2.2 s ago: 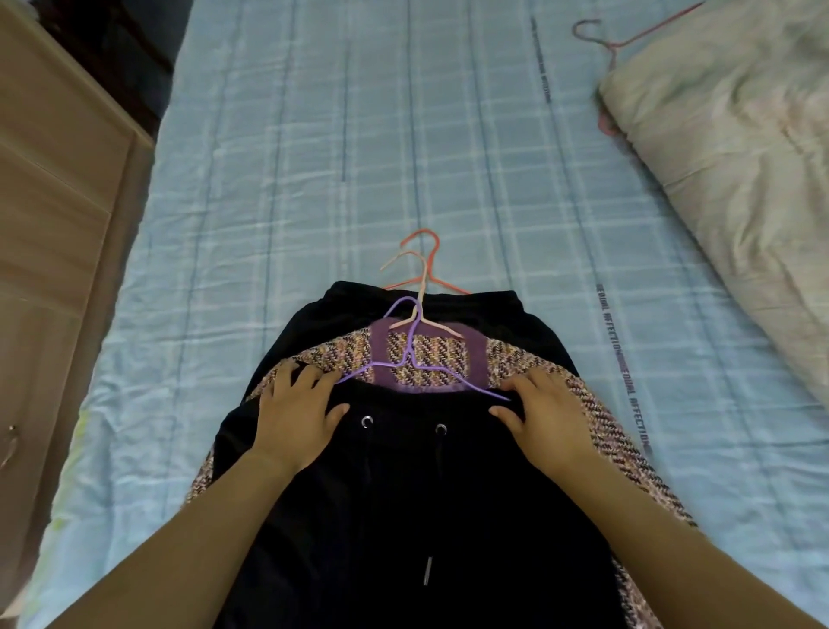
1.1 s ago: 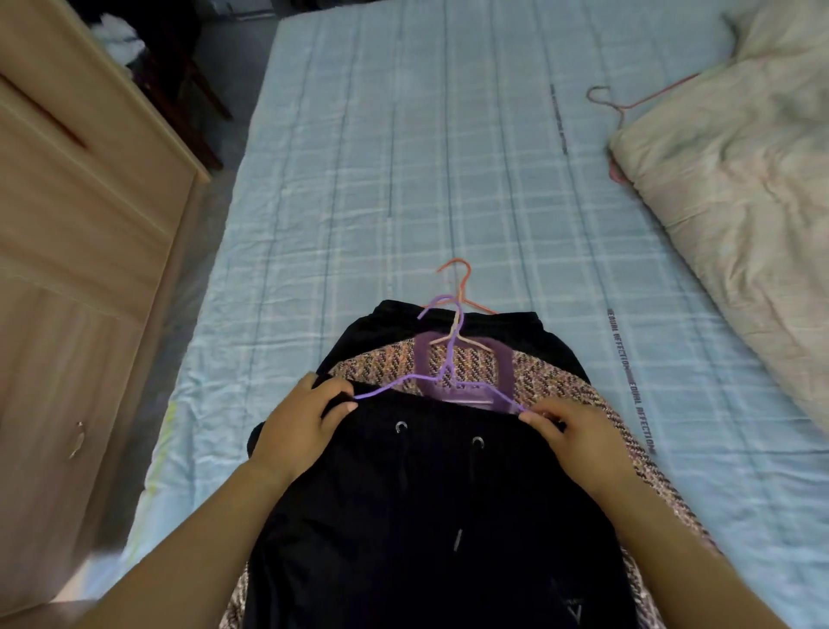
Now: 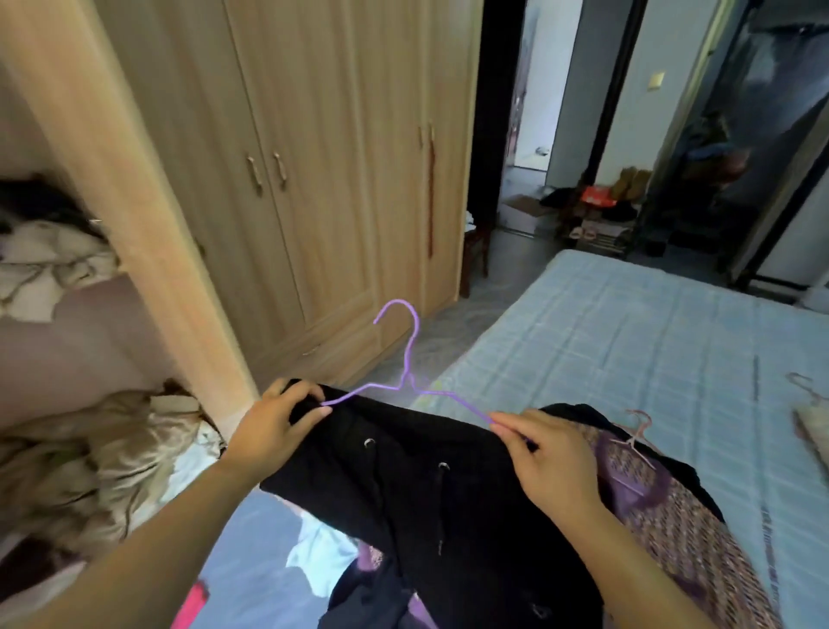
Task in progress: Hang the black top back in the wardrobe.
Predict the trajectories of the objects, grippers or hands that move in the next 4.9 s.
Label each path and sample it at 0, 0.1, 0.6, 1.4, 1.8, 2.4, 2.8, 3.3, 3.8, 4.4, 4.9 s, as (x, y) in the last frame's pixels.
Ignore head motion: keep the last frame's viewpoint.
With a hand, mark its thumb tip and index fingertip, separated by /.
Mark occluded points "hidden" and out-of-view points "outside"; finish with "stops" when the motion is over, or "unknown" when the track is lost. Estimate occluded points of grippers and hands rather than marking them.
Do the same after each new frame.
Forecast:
black drawstring sweatpants on purple hanger: (447, 519) (381, 538) outside outside outside outside outside outside outside outside outside
left hand: (327, 412)/(324, 405) (252, 429)/(249, 408) outside outside outside outside outside outside outside outside outside
right hand: (497, 424)/(487, 419) (421, 431)/(413, 425) outside outside outside outside outside outside outside outside outside

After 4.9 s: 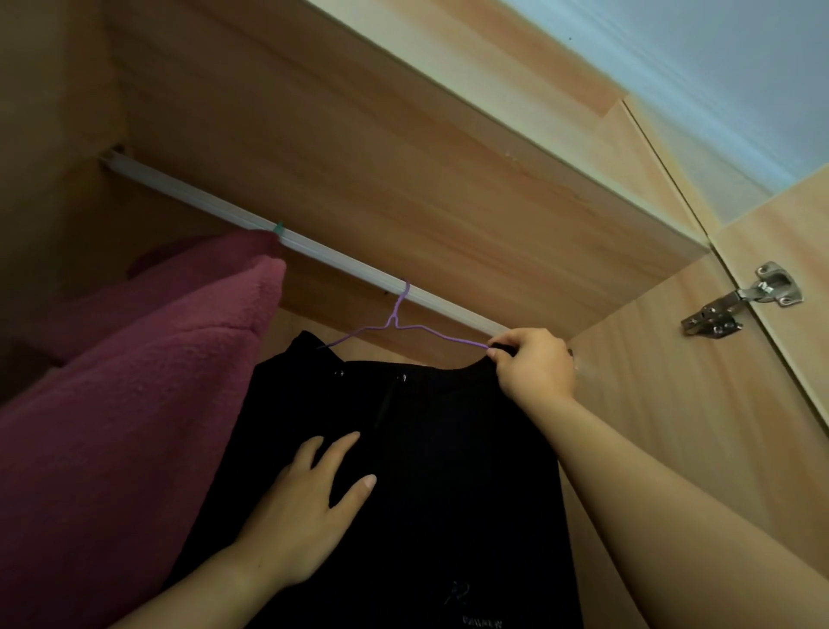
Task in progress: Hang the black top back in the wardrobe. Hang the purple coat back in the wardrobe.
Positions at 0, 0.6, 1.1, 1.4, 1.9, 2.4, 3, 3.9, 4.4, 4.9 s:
black drawstring sweatpants on purple hanger: (408, 506) (576, 568) outside outside stops
left hand: (370, 471)/(359, 421) (562, 545)/(533, 490) outside/(558, 569) outside unknown
right hand: (496, 342)/(490, 338) (624, 395)/(616, 387) (638, 482)/(668, 429) outside/(713, 591) unknown

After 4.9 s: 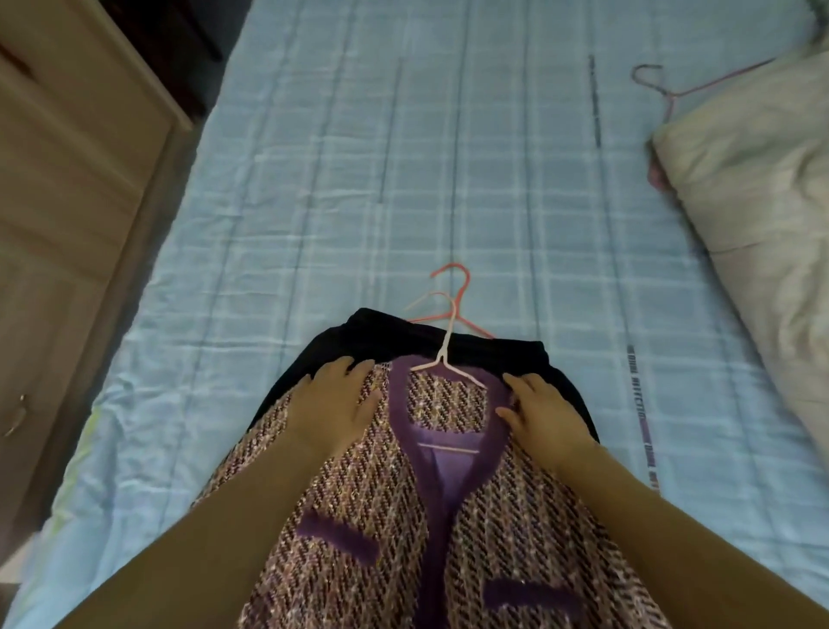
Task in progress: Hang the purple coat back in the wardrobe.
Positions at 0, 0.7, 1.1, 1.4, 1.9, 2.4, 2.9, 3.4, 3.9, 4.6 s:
purple tweed coat on pale pink hanger: (440, 519) (439, 525) outside outside hidden hidden hidden hidden hidden hidden
left hand: (380, 390)/(367, 359) (364, 404)/(353, 379) (267, 545)/(267, 494) outside unknown
right hand: (498, 406)/(506, 369) (503, 430)/(497, 399) outside/(515, 557) outside unknown

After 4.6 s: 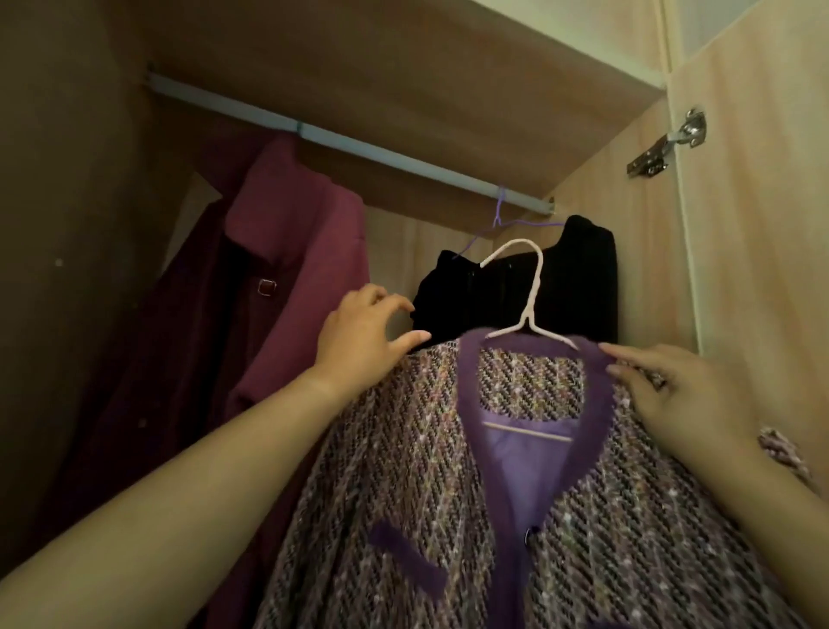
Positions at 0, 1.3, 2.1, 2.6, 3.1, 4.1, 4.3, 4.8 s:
purple tweed coat on pale pink hanger: (518, 519) (397, 451) (377, 326) (383, 309) (366, 326) (382, 323) (368, 325) (368, 342)
maroon coat: (253, 331) (156, 387) (213, 288) (224, 286) (209, 285) (203, 292) (201, 298) (212, 344)
left hand: (426, 332)/(409, 308) (255, 263)/(233, 205) (255, 163)/(249, 145) (239, 184)/(241, 171) (244, 185)/(247, 170) (246, 186)/(253, 180) (253, 186)/(258, 180) (267, 253)/(250, 198)
right hand: (608, 368)/(599, 348) (481, 301)/(476, 289) (415, 203)/(409, 194) (407, 186)/(406, 181) (400, 209)/(397, 203) (430, 199)/(437, 196) (401, 195)/(409, 189) (365, 253)/(399, 214)

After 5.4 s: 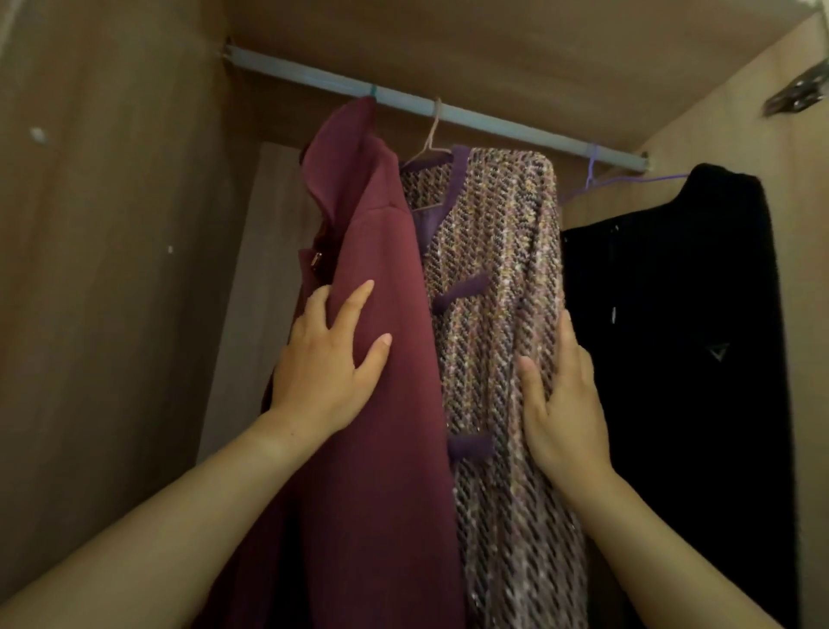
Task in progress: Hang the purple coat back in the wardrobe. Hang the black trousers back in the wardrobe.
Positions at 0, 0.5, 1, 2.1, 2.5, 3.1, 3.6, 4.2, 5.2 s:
left hand: (386, 334)/(365, 278) outside unknown

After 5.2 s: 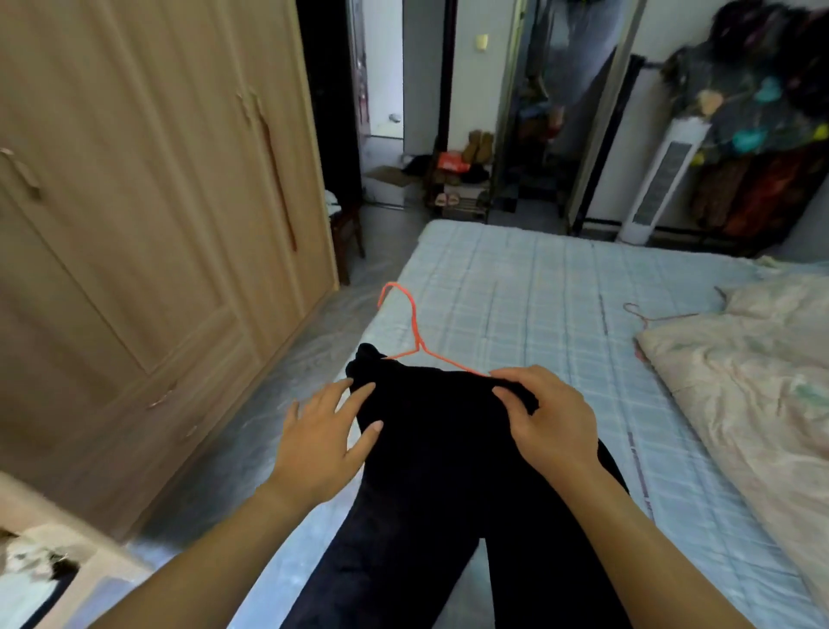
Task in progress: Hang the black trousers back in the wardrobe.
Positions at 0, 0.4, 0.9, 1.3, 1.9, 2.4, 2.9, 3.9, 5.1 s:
black trousers on orange hanger: (460, 499) (260, 560) outside outside outside outside outside hidden hidden
left hand: (378, 416)/(371, 386) outside outside unknown
right hand: (500, 388)/(486, 379) (131, 501)/(73, 508) outside outside unknown

